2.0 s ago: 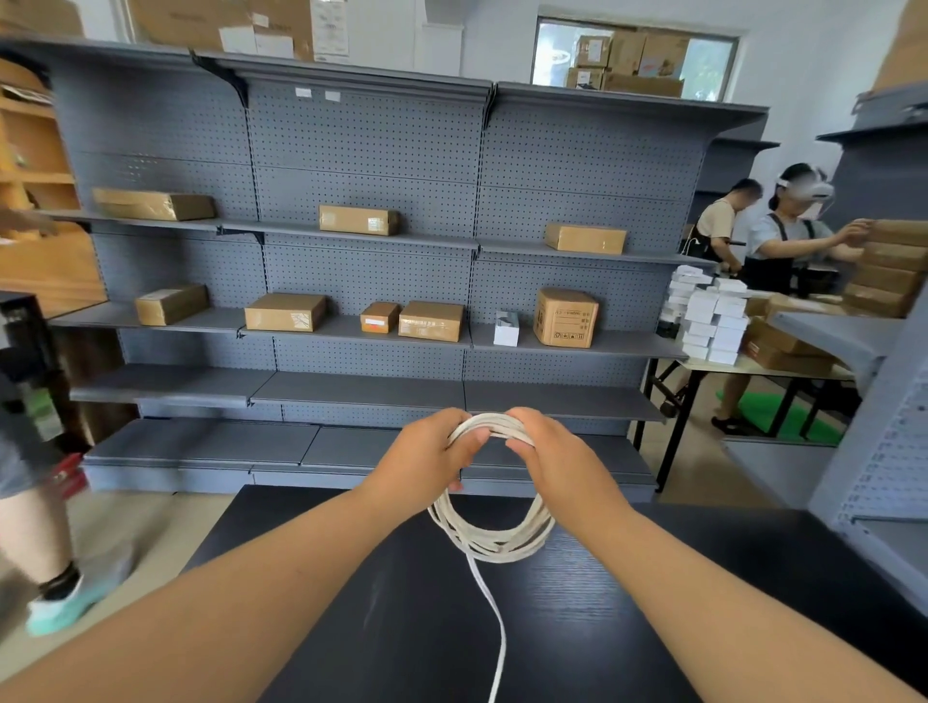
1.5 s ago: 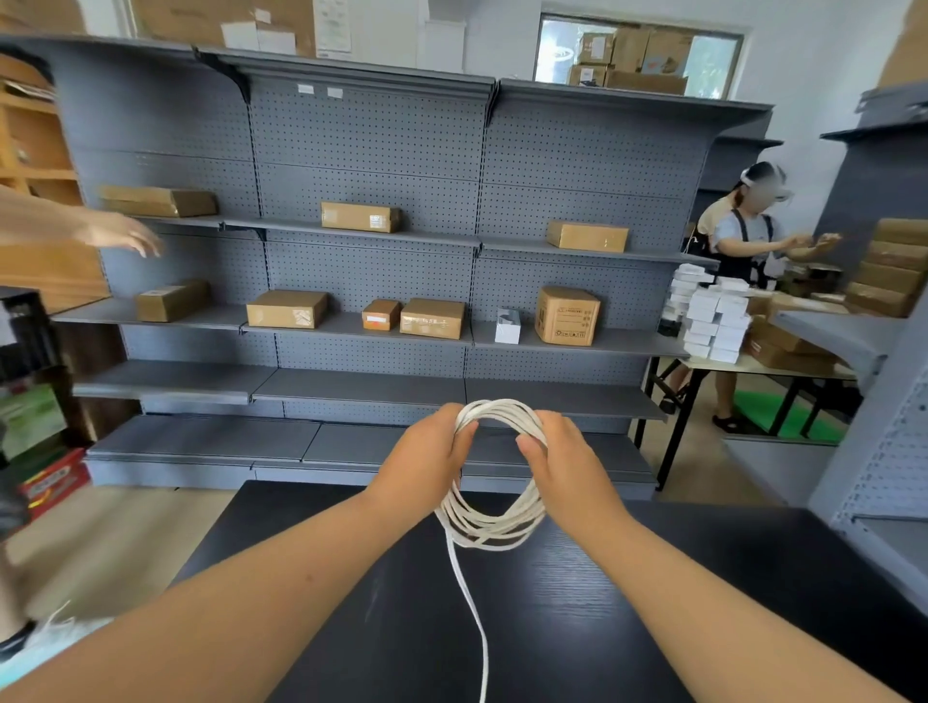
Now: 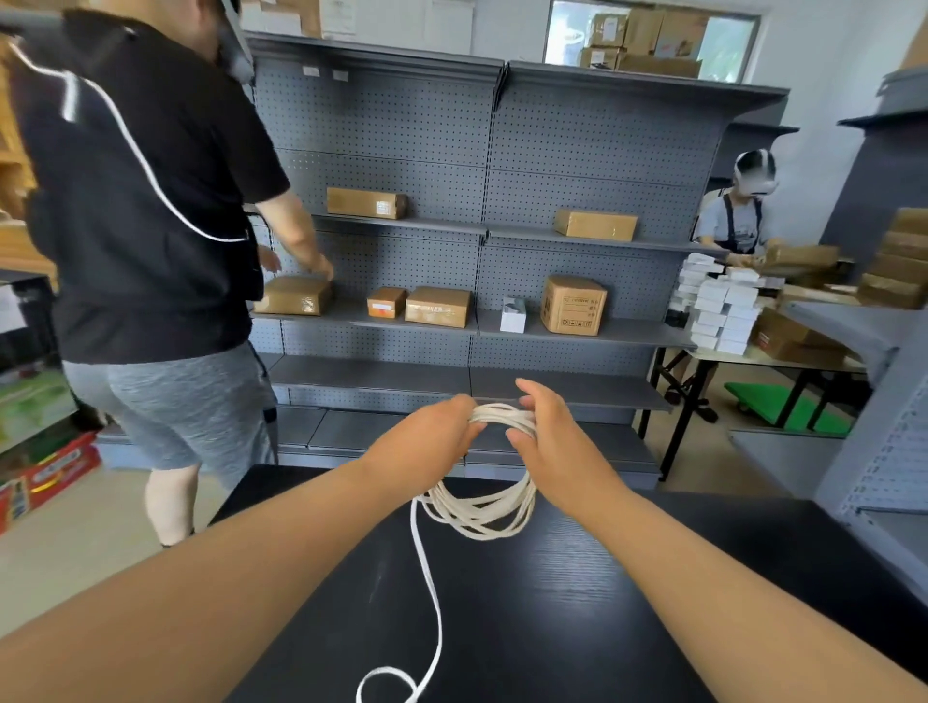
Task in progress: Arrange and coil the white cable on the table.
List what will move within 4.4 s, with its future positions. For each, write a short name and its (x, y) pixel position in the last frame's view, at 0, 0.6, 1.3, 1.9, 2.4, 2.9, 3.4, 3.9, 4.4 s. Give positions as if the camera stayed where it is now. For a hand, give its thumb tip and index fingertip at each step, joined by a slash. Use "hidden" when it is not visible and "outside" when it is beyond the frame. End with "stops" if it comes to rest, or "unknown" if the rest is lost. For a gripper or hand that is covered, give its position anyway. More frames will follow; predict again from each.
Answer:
white cable: (478, 507) (488, 505) (484, 513) (499, 496) (504, 487) (505, 480) (503, 482) (484, 498) (489, 517)
left hand: (484, 416)/(466, 421) (480, 433)/(475, 440) (486, 423)/(468, 421) (492, 457)/(487, 452) (492, 424)/(487, 429) (492, 410)/(499, 385) (491, 407)/(485, 375) (484, 403)/(484, 397) (488, 421)/(489, 409)
right hand: (509, 425)/(513, 378) (528, 407)/(516, 401) (499, 432)/(496, 396) (520, 430)/(525, 434) (551, 459)/(538, 445) (535, 399)/(534, 404) (546, 389)/(543, 388) (515, 412)/(523, 381) (502, 414)/(500, 409)

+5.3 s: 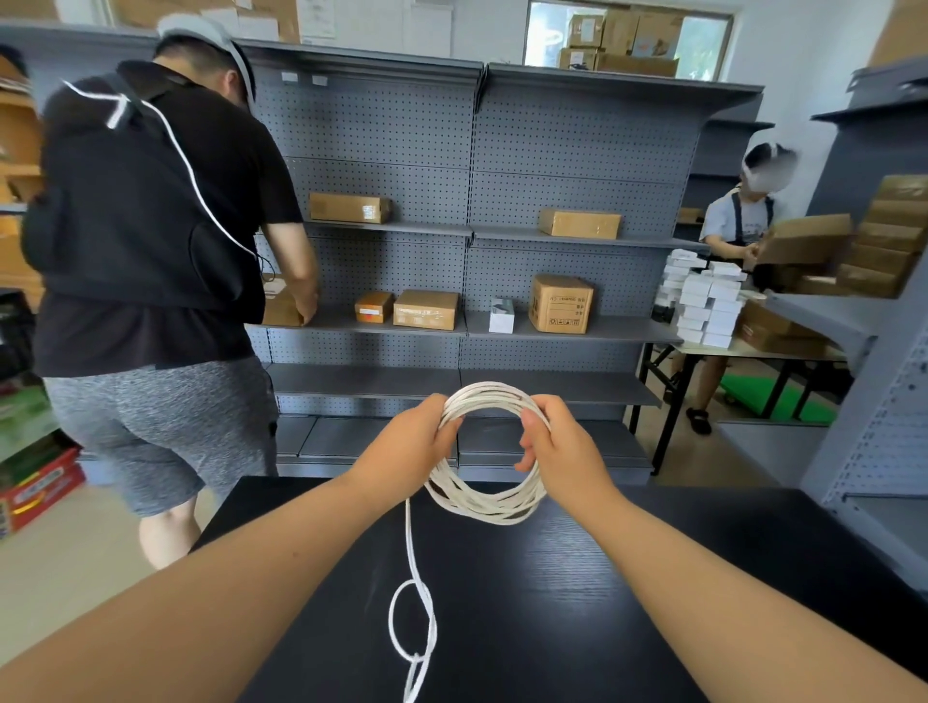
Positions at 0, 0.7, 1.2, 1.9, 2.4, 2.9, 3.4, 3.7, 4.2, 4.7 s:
white cable: (486, 499) (471, 527) (485, 511) (461, 523) (488, 493) (486, 490) (479, 507) (490, 483) (485, 487) (509, 488)
left hand: (460, 413)/(447, 429) (468, 430)/(452, 433) (474, 435)/(471, 442) (454, 433)/(455, 446) (467, 441)/(463, 446) (465, 413)/(462, 431) (474, 438)/(471, 443) (471, 405)/(473, 412) (454, 423)/(453, 433) (450, 433)/(465, 430)
right hand: (524, 407)/(516, 406) (483, 430)/(479, 411) (514, 400)/(508, 401) (482, 443)/(474, 422) (526, 403)/(519, 398) (527, 418)/(522, 406) (494, 415)/(494, 408) (527, 390)/(523, 388) (517, 408)/(517, 400) (527, 397)/(521, 396)

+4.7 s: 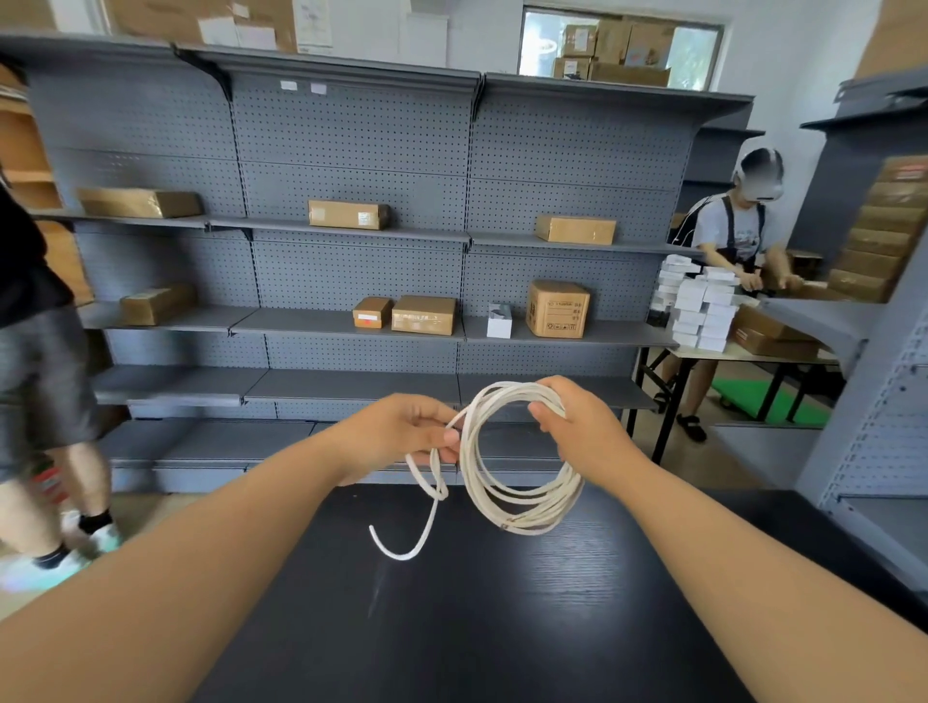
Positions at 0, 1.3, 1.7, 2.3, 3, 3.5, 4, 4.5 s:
white cable: (515, 490) (558, 462) (563, 464) (582, 476) (590, 502) (545, 476) (534, 451) (566, 468)
left hand: (456, 436)/(470, 433) (384, 369)/(398, 367) (415, 389)/(418, 407) (397, 388)/(400, 399) (397, 392)/(415, 422) (472, 469)/(462, 472) (471, 462)/(480, 476) (372, 422)/(381, 425)
right hand: (530, 400)/(525, 400) (582, 402)/(575, 407) (583, 406)/(576, 407) (608, 421)/(603, 426) (608, 419)/(603, 423) (564, 384)/(559, 384) (560, 361)/(557, 366) (598, 393)/(592, 399)

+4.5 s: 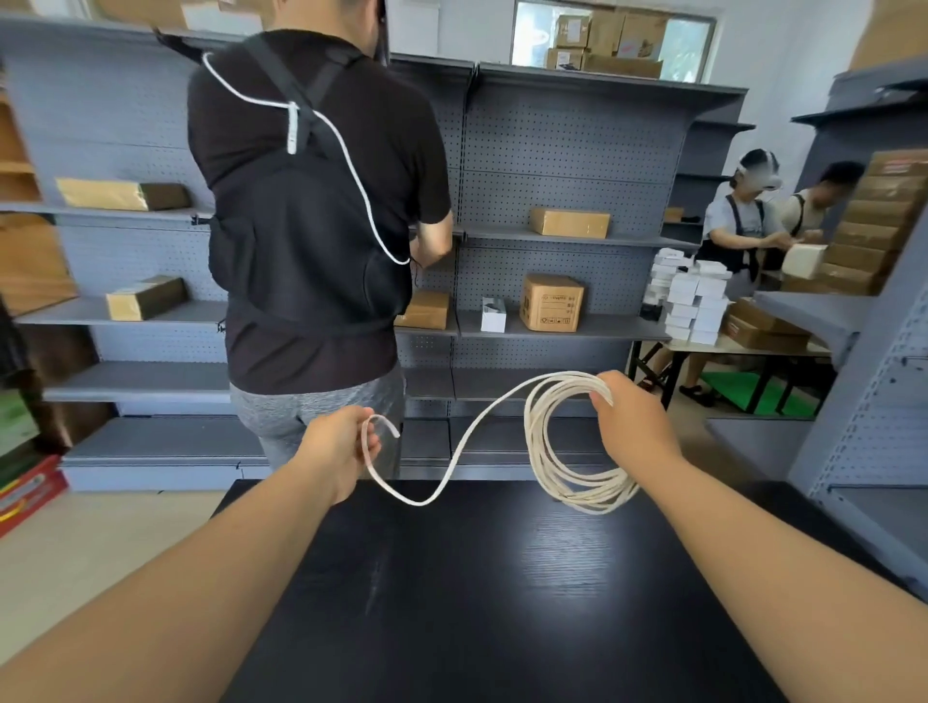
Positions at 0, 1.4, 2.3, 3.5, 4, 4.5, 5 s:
white cable: (566, 464) (489, 475) (484, 464) (489, 458) (478, 470) (477, 463) (472, 458)
left hand: (368, 418)/(377, 421) (462, 391)/(457, 405) (465, 432)/(460, 419) (472, 436)/(468, 427) (452, 407)/(450, 416) (462, 441)/(455, 431) (440, 406)/(436, 418)
right hand: (598, 387)/(591, 394) (519, 408)/(513, 405) (525, 392)/(517, 390) (528, 401)/(522, 417) (498, 439)/(504, 413) (506, 410)/(495, 417) (491, 440)/(492, 431)

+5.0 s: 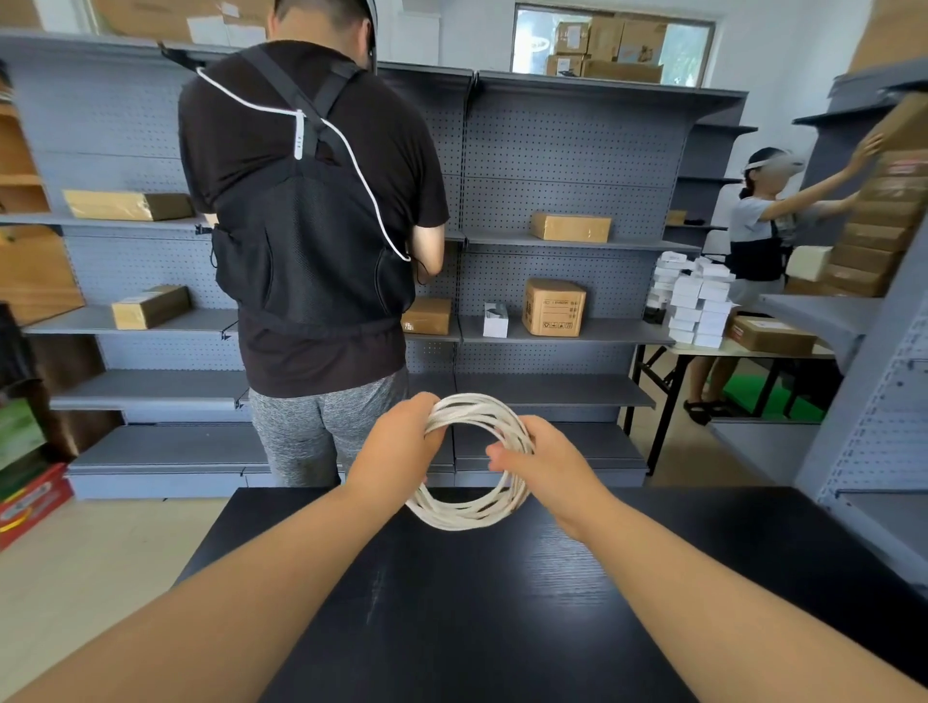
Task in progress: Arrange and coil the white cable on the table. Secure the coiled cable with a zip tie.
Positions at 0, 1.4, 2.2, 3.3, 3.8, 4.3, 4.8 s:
white cable: (470, 467) (492, 465) (486, 436) (448, 501) (445, 520) (452, 524) (502, 570)
left hand: (438, 415)/(433, 426) (483, 453)/(460, 386) (499, 484)/(460, 377) (420, 483)/(418, 482) (399, 528)/(415, 512) (421, 521)/(424, 511) (484, 561)/(473, 550)
right hand: (488, 448)/(490, 439) (539, 384)/(531, 426) (512, 370)/(502, 405) (437, 560)/(442, 433) (473, 516)/(466, 509) (479, 522)/(466, 506) (498, 572)/(530, 561)

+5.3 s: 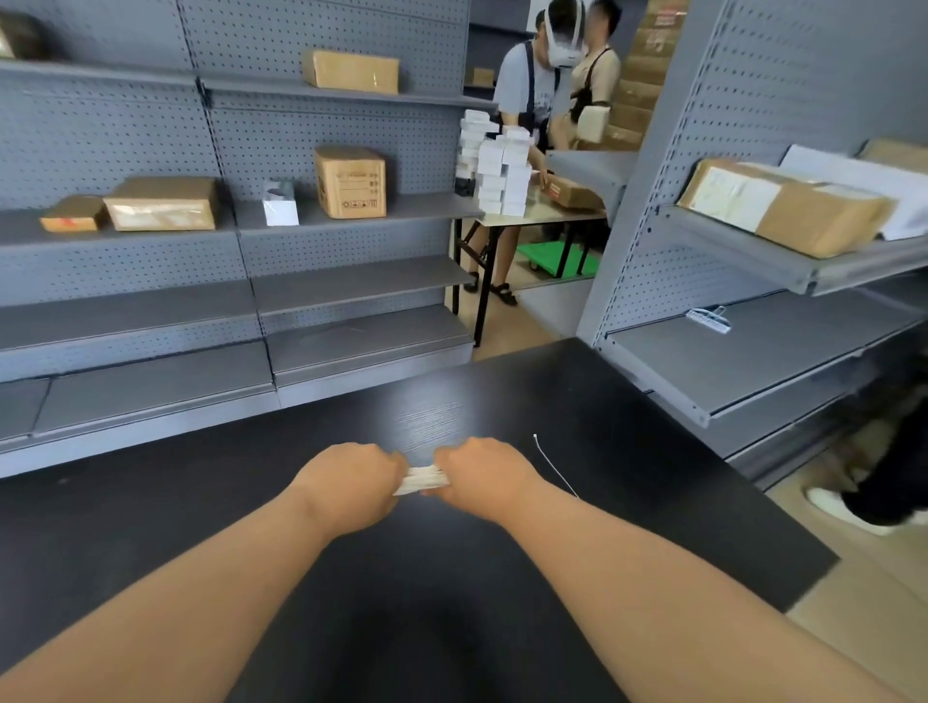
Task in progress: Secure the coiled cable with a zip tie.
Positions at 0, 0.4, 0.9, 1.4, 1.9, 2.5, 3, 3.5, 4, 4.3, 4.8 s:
white cable: (420, 478) (507, 459) (499, 464) (485, 474) (475, 466) (473, 465) (468, 494) (469, 496) (473, 509) (475, 513) (476, 516)
white zip tie: (558, 471) (560, 465) (563, 459) (564, 455) (547, 456) (503, 484) (500, 491) (480, 456) (489, 470) stops
left hand: (402, 477)/(390, 467) (507, 459)/(491, 443) (478, 467)/(472, 457) (470, 478)/(461, 471) (459, 479)/(452, 476) (458, 481)/(449, 481) (452, 507)/(441, 503) (454, 506)/(444, 503) (482, 536)/(450, 523) (490, 524)/(459, 508) (459, 481)/(455, 500)
right hand: (423, 481)/(444, 464) (513, 456)/(525, 445) (515, 450)/(517, 428) (577, 481)/(577, 479) (560, 478)/(555, 482) (494, 499)/(488, 498) (488, 507)/(482, 503) (479, 482)/(474, 490) (476, 477)/(468, 481) stops

